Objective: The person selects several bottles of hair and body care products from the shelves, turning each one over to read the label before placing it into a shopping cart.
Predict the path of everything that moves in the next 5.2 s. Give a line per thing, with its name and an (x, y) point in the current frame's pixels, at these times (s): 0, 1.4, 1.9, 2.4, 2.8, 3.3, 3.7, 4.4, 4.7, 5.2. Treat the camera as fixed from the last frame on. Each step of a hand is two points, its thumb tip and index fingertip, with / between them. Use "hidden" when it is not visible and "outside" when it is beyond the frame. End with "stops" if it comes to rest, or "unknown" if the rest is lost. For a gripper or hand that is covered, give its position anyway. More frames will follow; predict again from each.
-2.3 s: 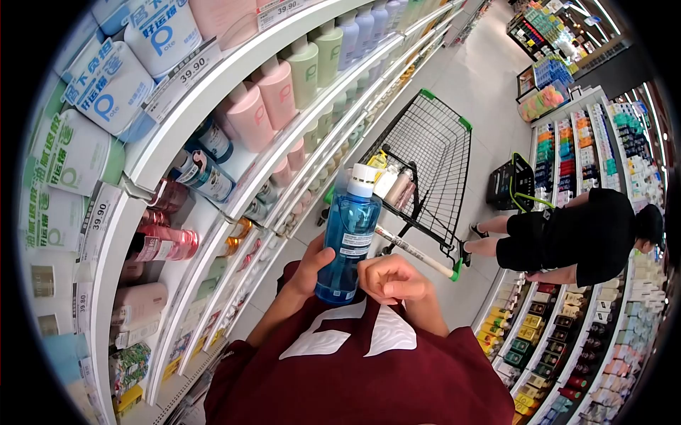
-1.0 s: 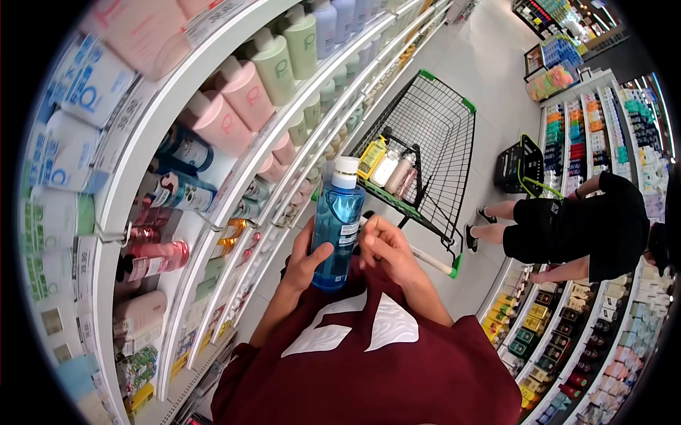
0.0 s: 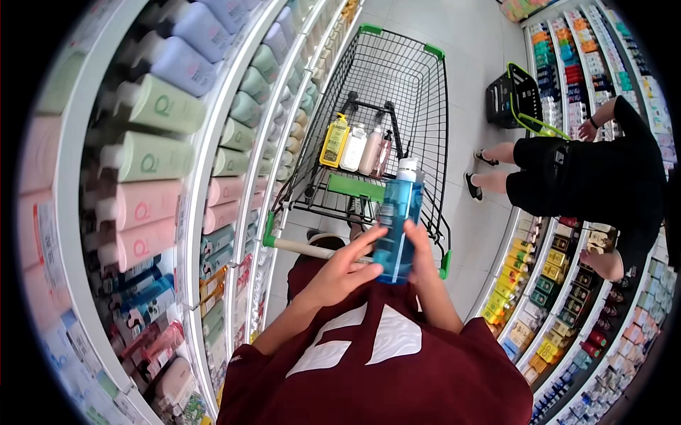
clear blue bottle with white cap: (398, 225) (402, 136) (409, 130) stops
wire shopping cart with green trim: (375, 143) (375, 143) (375, 143) (382, 116) (392, 107) (397, 96) (402, 91) (391, 88) (387, 92) (380, 98)
left hand: (379, 263)/(376, 222) (336, 197)/(336, 195) (342, 184)/(339, 185) (346, 166)/(340, 169) (361, 179)/(357, 166) (366, 164)/(365, 142) (321, 155)/(309, 134) (130, 207)/(114, 213) (131, 204)/(114, 213) (135, 197)/(119, 211)
right hand: (405, 220)/(391, 212) (392, 165)/(406, 154) (387, 175)/(388, 172) (400, 178)/(400, 173) (414, 195)/(415, 178) (416, 177)/(421, 154) (393, 175)/(392, 160) (364, 175)/(367, 164) (363, 183)/(368, 174) (363, 197)/(367, 190)

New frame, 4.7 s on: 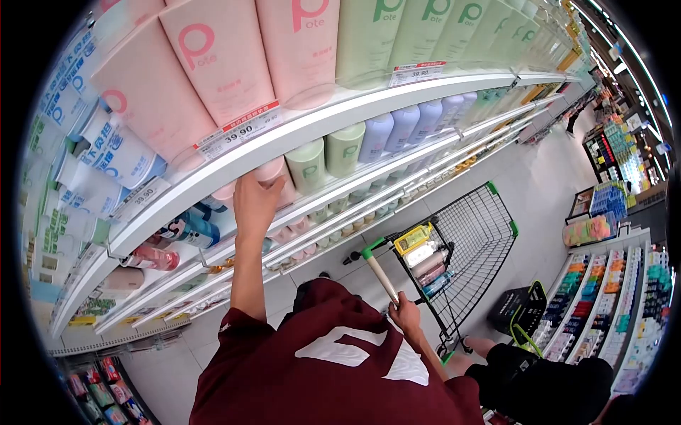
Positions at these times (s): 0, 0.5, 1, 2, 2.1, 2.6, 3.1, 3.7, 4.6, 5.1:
pink Pote pump bottle: (275, 181) (271, 177) (255, 196) (405, 288) (410, 288) (415, 284) (415, 286) (416, 288) (393, 277) (398, 303)
left hand: (285, 178)/(259, 160) (290, 177)/(262, 164) (283, 206)/(255, 179) (360, 289)/(371, 272) (362, 301)/(367, 288) (358, 300)/(364, 286) (355, 303)/(360, 290) (354, 304)/(359, 291) (390, 289)/(398, 258) (393, 281)/(413, 315)
right hand: (392, 301)/(399, 298) (386, 309)/(392, 307) (383, 314)/(388, 310) (421, 300)/(417, 272) (436, 300)/(415, 271) (446, 292)/(419, 266) (446, 293)/(420, 268) (446, 296)/(421, 270) (413, 300)/(427, 268) (441, 315)/(432, 273)

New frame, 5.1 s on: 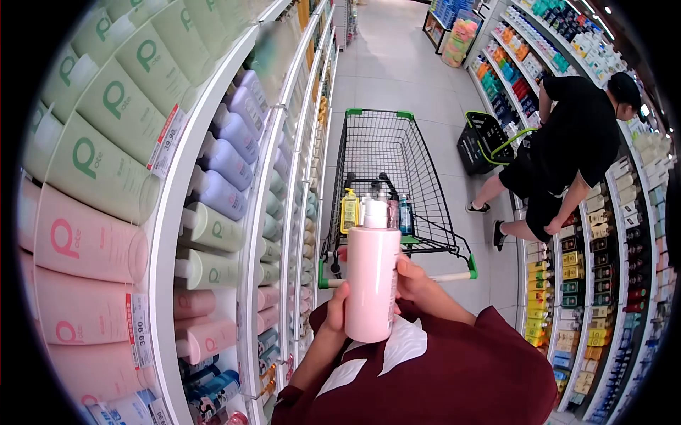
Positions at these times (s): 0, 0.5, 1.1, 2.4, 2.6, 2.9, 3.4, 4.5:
pink Pote pump bottle: (371, 278) (376, 265) (375, 268) (366, 274) (364, 273) (364, 267) (367, 271) (373, 211)
wire shopping cart with green trim: (389, 190) (389, 190) (389, 190) (389, 190) (389, 190) (389, 190) (389, 190) (383, 178)
left hand: (339, 280)/(389, 277) (367, 285)/(363, 262) (374, 298)/(363, 268) (335, 289)/(376, 279) (334, 285)/(374, 280) (365, 284)/(358, 265) (350, 274)/(368, 271) (338, 197)/(333, 196)
right hand: (399, 261)/(360, 235) (384, 248)/(376, 227) (381, 249)/(373, 229) (389, 247)/(367, 228) (383, 248)/(355, 240) (364, 247)/(367, 229) (370, 246)/(363, 245) (366, 194)/(375, 202)

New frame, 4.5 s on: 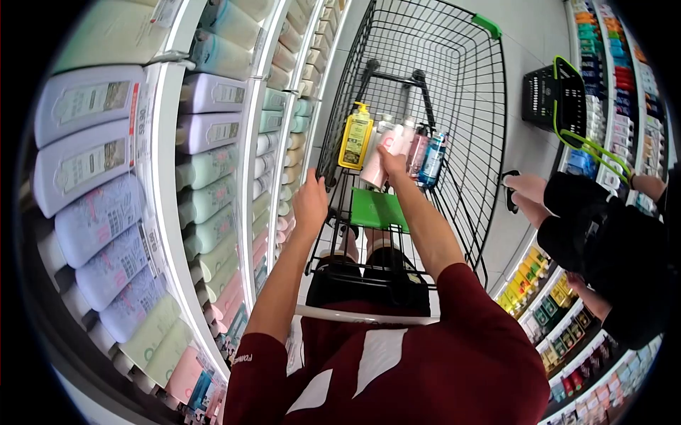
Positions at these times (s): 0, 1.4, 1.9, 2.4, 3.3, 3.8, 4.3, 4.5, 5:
pink Pote pump bottle: (384, 155) (357, 129) stops
pale green Pote pump bottle: (168, 353) (168, 353) (168, 353) (168, 353) (168, 353) (159, 352) (159, 354) (186, 381) (255, 419)
wire shopping cart with green trim: (408, 154) (424, 116) (425, 142) (419, 172) (381, 211) (352, 289) (378, 281) (377, 281) outside
left hand: (321, 176)/(314, 170) (320, 144)/(312, 137) (320, 171)/(307, 148) (326, 241)/(318, 226) (221, 374)/(209, 369) (168, 367)/(149, 364) (169, 363)/(151, 363) (189, 383)/(167, 397) outside/(229, 416)
right hand: (377, 143)/(389, 151) (409, 236)/(413, 220) (410, 256)/(411, 252) (410, 261)/(416, 251) (349, 272)/(354, 262) (298, 335)/(296, 326) (306, 335)/(304, 323) (305, 334)/(302, 323) outside

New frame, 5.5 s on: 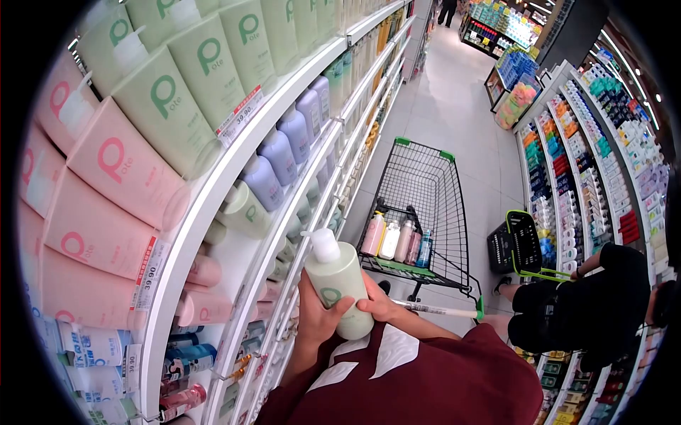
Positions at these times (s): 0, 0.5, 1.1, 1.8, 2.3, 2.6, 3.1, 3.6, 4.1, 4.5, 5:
pale green Pote pump bottle: (338, 287) (361, 262) (377, 255) (372, 257) (357, 261) (349, 276) (371, 298) (367, 297) (368, 292) (368, 287) (360, 290)
left hand: (351, 297)/(320, 257) (355, 299)/(335, 262) (360, 301)/(344, 264) unknown
right hand: (358, 302)/(340, 257) (376, 272)/(360, 239) (394, 263)/(375, 235) (392, 263)/(370, 240) (379, 282)/(381, 239) (386, 285)/(380, 249) (402, 293)/(361, 253) (382, 290)/(365, 250) (373, 285)/(373, 243) (363, 283)/(380, 239) (362, 289)/(369, 240)

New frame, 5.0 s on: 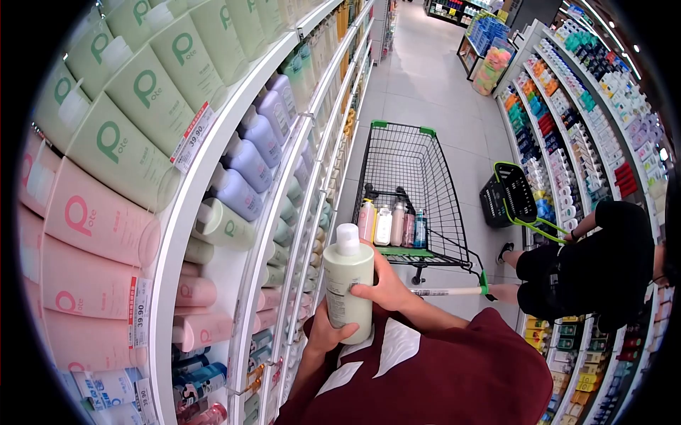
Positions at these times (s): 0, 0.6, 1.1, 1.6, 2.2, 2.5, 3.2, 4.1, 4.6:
pale green Pote pump bottle: (349, 289) (345, 299) (346, 266) (392, 198) (430, 150) (412, 159) (395, 156) stops
wire shopping cart with green trim: (409, 201) (409, 201) (409, 201) (409, 201) (409, 201) (409, 201) (402, 187) (404, 161) (409, 150)
left hand: (356, 323)/(346, 287) (337, 324)/(376, 304) (348, 302)/(370, 286) (378, 280)/(369, 266) (385, 262)/(373, 250) (380, 259)/(374, 249) (381, 249)/(377, 239) (378, 211)/(374, 204) (377, 190)/(373, 184)
right hand: (348, 290)/(350, 236) (380, 264)/(338, 254) (378, 241)/(349, 249) (386, 242)/(369, 242) (419, 210)/(414, 221) (401, 215)/(405, 225) (400, 237)/(401, 237) (416, 222)/(414, 209) (413, 198)/(412, 187)

